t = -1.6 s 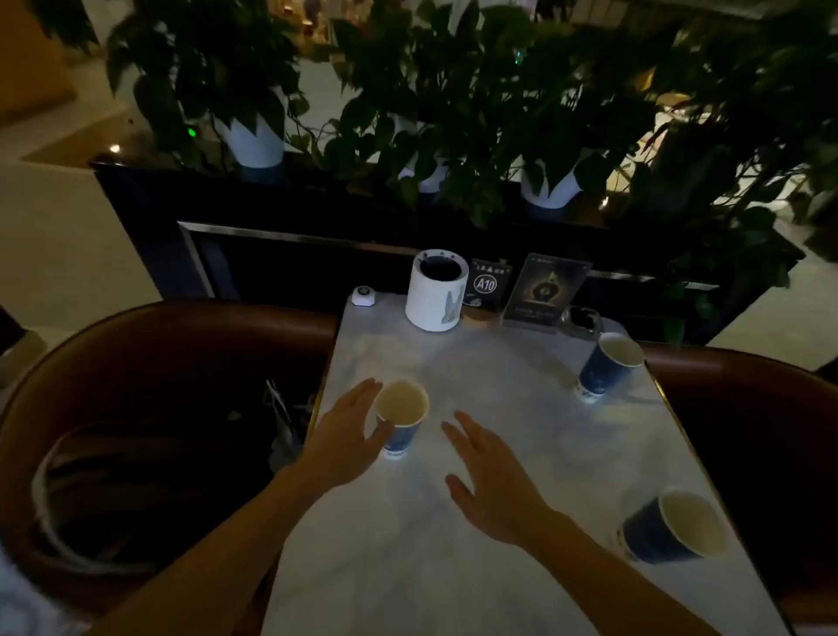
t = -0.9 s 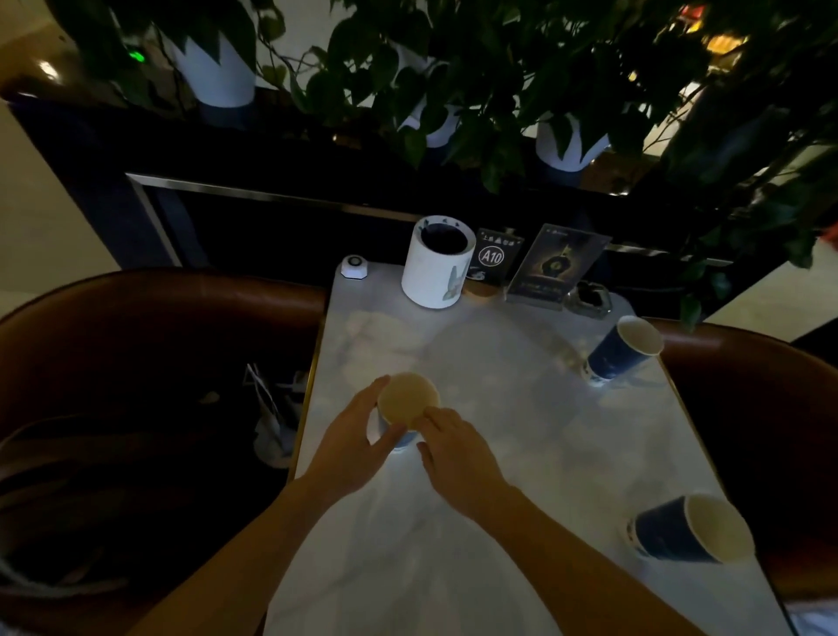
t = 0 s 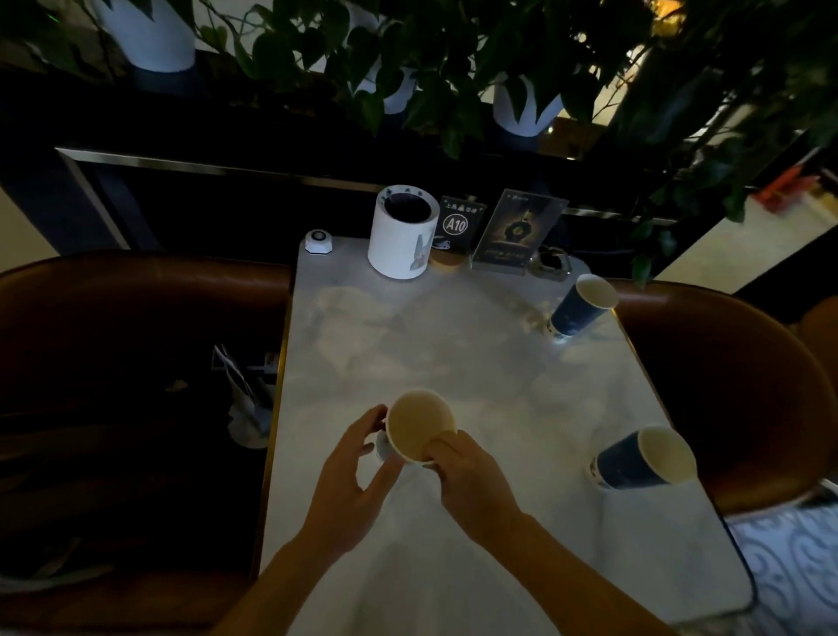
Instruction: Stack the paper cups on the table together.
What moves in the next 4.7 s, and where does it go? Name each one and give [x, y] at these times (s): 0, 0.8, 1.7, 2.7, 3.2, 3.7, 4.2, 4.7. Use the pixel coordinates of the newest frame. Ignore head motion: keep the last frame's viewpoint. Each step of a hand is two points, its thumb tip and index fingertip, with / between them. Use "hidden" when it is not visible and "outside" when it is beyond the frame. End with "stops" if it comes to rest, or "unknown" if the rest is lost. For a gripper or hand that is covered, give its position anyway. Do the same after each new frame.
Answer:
blue paper cup: [414, 429] [470, 492] [524, 495] [522, 500] [530, 521] [544, 522] [541, 526] [556, 532]
blue paper cup: [642, 460] [642, 460] [642, 460] [637, 452] [627, 452] [629, 460] [619, 490] [604, 510]
left hand: [403, 456]/[384, 405] [482, 545]/[459, 458] [549, 542]/[517, 465] [554, 538]/[515, 474] [566, 560]/[528, 500] [578, 567]/[533, 482] [566, 567]/[548, 489] [578, 572]/[574, 496]
right hand: [429, 472]/[422, 460] [480, 537]/[498, 515] [667, 457]/[677, 426] [626, 453]/[647, 417] [637, 443]/[652, 408] [679, 444]/[655, 404] [655, 474]/[636, 421] [609, 513]/[606, 443]

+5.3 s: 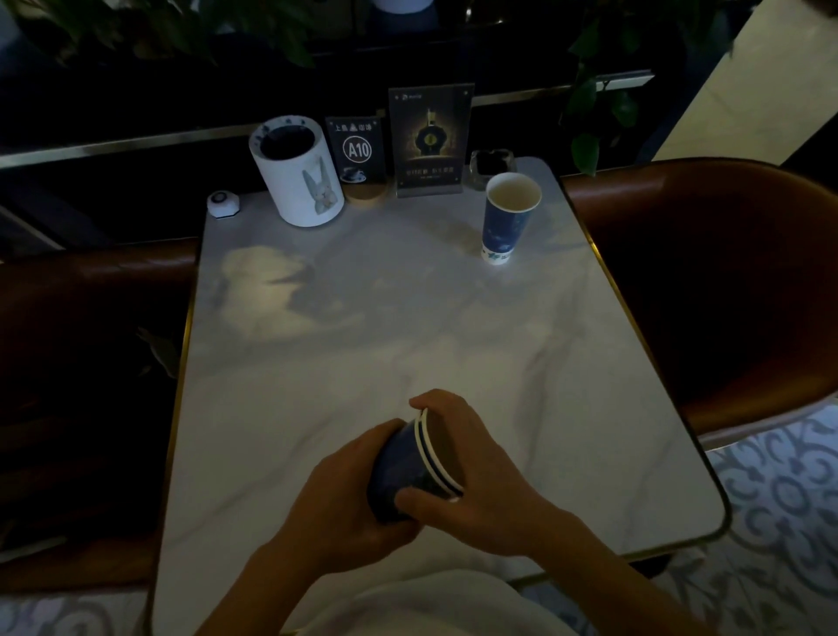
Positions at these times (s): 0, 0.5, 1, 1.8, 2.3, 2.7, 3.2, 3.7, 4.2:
blue paper cup: [399, 476] [405, 474] [401, 436] [410, 347] [414, 360] [381, 392] [342, 464] [345, 492] [353, 482]
blue paper cup: [418, 463] [422, 461] [416, 423] [419, 341] [423, 353] [391, 380] [353, 446] [357, 474] [367, 465]
blue paper cup: [507, 216] [507, 216] [507, 216] [503, 205] [507, 208] [494, 227] [481, 322] [472, 392] [454, 406]
left hand: [431, 514]/[417, 420] [439, 518]/[415, 419] [434, 484]/[410, 402] [430, 383]/[406, 318] [435, 399]/[412, 331] [408, 434]/[376, 360] [378, 509]/[336, 428] [381, 538]/[341, 457] [380, 530]/[340, 439]
right hand: [393, 496]/[409, 400] [405, 473]/[413, 394] [419, 422]/[420, 368] [493, 219]/[499, 211] [494, 222]/[498, 220] [481, 242]/[493, 238] [478, 332]/[502, 310] [492, 404]/[501, 373] [480, 423]/[485, 381]

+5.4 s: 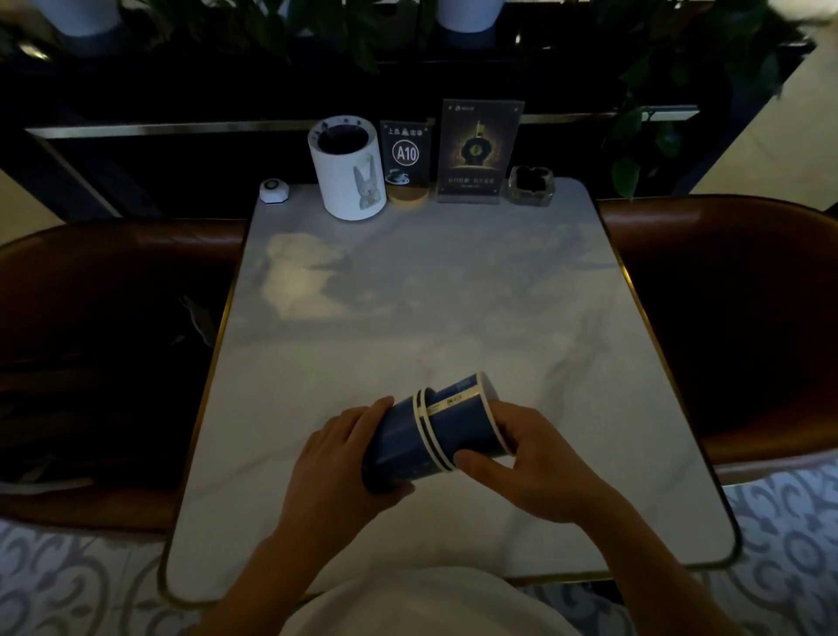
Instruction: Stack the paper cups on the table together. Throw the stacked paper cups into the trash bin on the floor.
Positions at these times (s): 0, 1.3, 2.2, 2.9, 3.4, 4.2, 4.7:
blue paper cup: [399, 447] [402, 456] [343, 617] outside outside outside outside
blue paper cup: [414, 438] [414, 448] [359, 604] outside outside outside outside
blue paper cup: [450, 422] [428, 441] [375, 593] outside outside outside outside
left hand: [417, 493]/[387, 398] [423, 502]/[399, 406] outside/[356, 516] outside outside outside outside
right hand: [454, 452]/[453, 406] [406, 486]/[415, 423] [405, 592]/[411, 568] outside outside outside outside

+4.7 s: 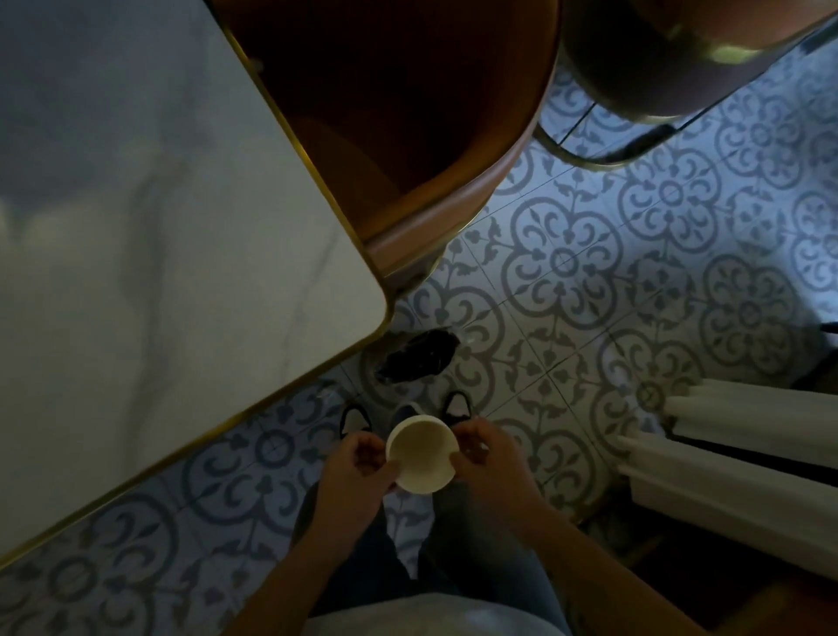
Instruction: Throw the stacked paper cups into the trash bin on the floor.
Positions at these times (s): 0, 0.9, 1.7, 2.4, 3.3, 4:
blue paper cup: [422, 455] [453, 353] [436, 346] [441, 340] [441, 335] hidden
blue paper cup: [422, 455] [453, 354] [436, 346] [441, 340] [441, 335] hidden
blue paper cup: [422, 454] [453, 354] [436, 346] [441, 340] [441, 335] hidden
left hand: [397, 464]/[386, 451] [428, 377]/[422, 368] [413, 366]/[407, 356] [425, 355]/[422, 353] [426, 384]/[424, 387] [355, 470]/[357, 474]
right hand: [450, 454]/[449, 436] [461, 367]/[455, 357] [447, 364]/[438, 351] [470, 347]/[459, 337] [473, 358]/[463, 353] [424, 429]/[432, 435]

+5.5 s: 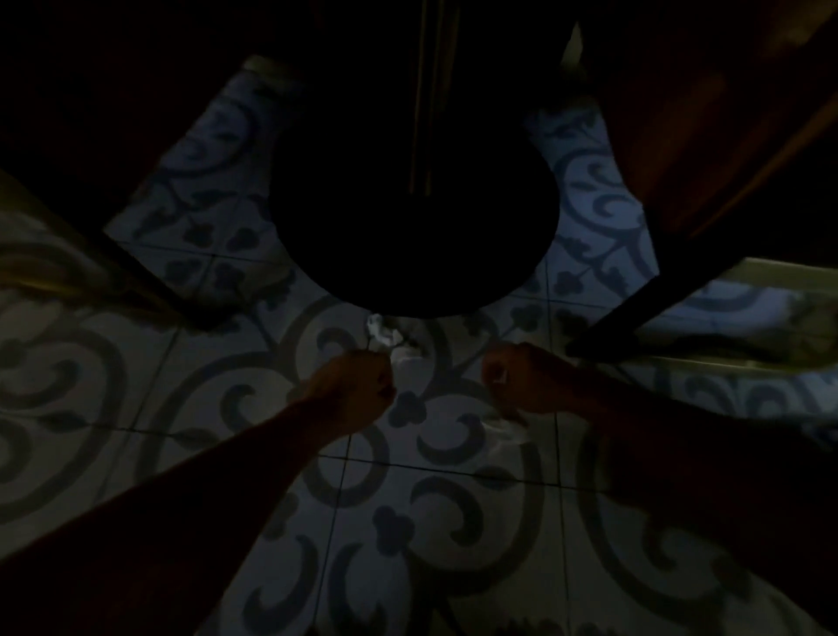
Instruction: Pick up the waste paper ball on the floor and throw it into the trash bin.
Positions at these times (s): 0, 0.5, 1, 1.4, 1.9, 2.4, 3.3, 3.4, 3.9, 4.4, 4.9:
crumpled white paper ball: [381, 330] [381, 330] [381, 330] [381, 330] [381, 330] [381, 330] [381, 330] [381, 330] [378, 330] [377, 339] [455, 333]
crumpled white tissue scrap: [406, 353] [406, 353] [406, 353] [406, 372] [394, 398] [401, 407] [418, 420] [413, 419] [325, 383] [289, 396] [387, 348]
crumpled white tissue scrap: [504, 433] [504, 433] [504, 433] [507, 424] [510, 414] [524, 419] [429, 413] [423, 413] [333, 376] [296, 387] [391, 335]
left hand: [391, 386]/[385, 386] [396, 416]/[412, 383] [407, 406]/[419, 365] [382, 401]/[399, 360] [380, 403]/[391, 382] [405, 408]/[409, 392] [440, 358]/[453, 396] [441, 360]/[453, 398] [333, 342]/[353, 366] [297, 348]/[312, 384] [396, 343]/[408, 344]
right hand: [487, 386]/[493, 386] [524, 426]/[506, 405] [527, 455]/[508, 442] [535, 461]/[505, 421] [519, 444]/[498, 406] [515, 442]/[505, 417] [445, 411]/[439, 392] [443, 408]/[436, 391] [392, 346]/[384, 339] [377, 362]/[378, 349] [456, 346]/[449, 332]

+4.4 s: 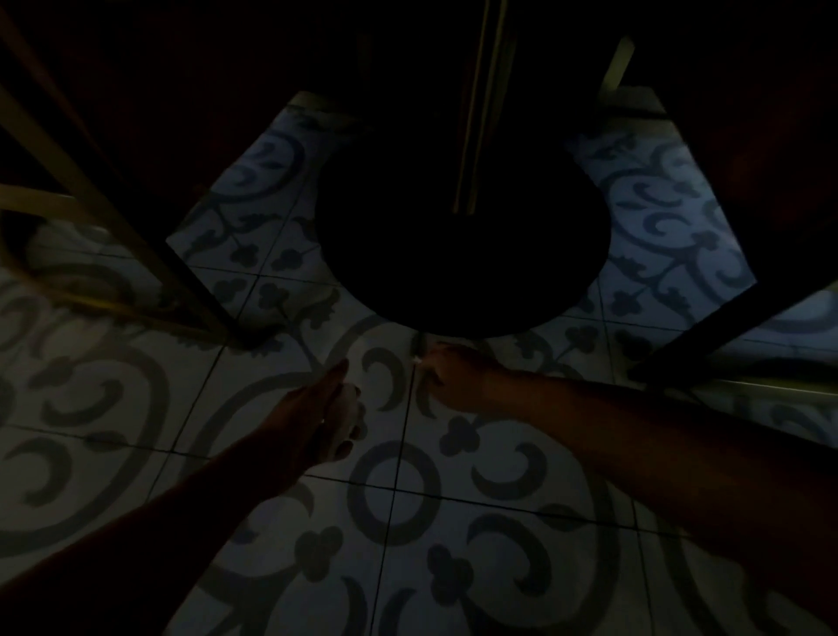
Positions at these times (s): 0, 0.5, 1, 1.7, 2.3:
crumpled white paper ball: [422, 361] [522, 353] [820, 272] outside hidden
crumpled white tissue scrap: [340, 417] [449, 365] [751, 289] outside hidden
crumpled white tissue scrap: [346, 408] [456, 354] [787, 283] outside hidden
left hand: [350, 365]/[363, 404] [457, 360]/[472, 360] [794, 310]/[802, 295] outside outside
right hand: [425, 384]/[423, 371] [521, 363]/[512, 349] [830, 280]/[825, 266] outside outside

